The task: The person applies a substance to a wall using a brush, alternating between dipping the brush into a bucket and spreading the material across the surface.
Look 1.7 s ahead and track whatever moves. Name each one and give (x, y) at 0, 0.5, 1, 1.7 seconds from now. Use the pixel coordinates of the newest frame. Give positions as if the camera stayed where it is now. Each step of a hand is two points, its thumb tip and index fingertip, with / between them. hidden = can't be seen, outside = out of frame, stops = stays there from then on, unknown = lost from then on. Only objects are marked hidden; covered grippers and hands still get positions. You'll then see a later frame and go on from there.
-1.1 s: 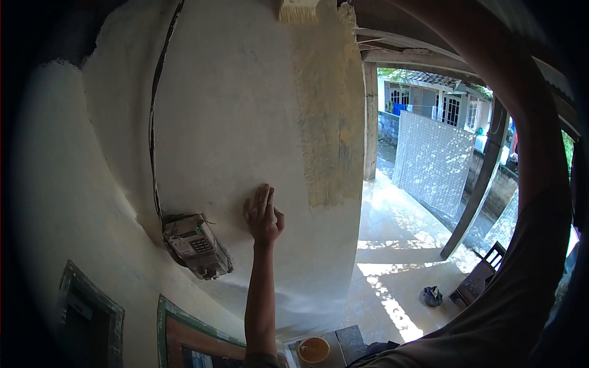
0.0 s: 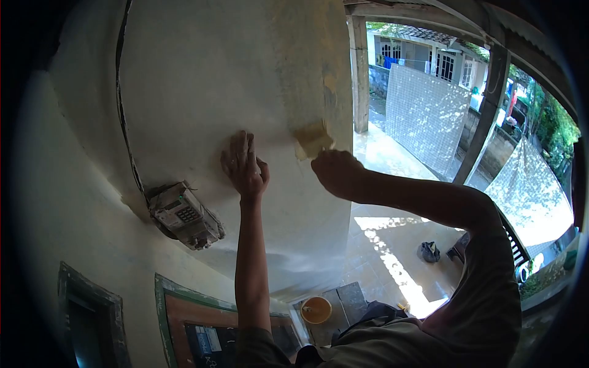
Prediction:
wide paintbrush with pale bristles: (314, 142) (300, 90) (315, 142) (329, 192)
right hand: (324, 173)/(326, 169) (314, 78)/(325, 79) outside (339, 205)/(338, 200)

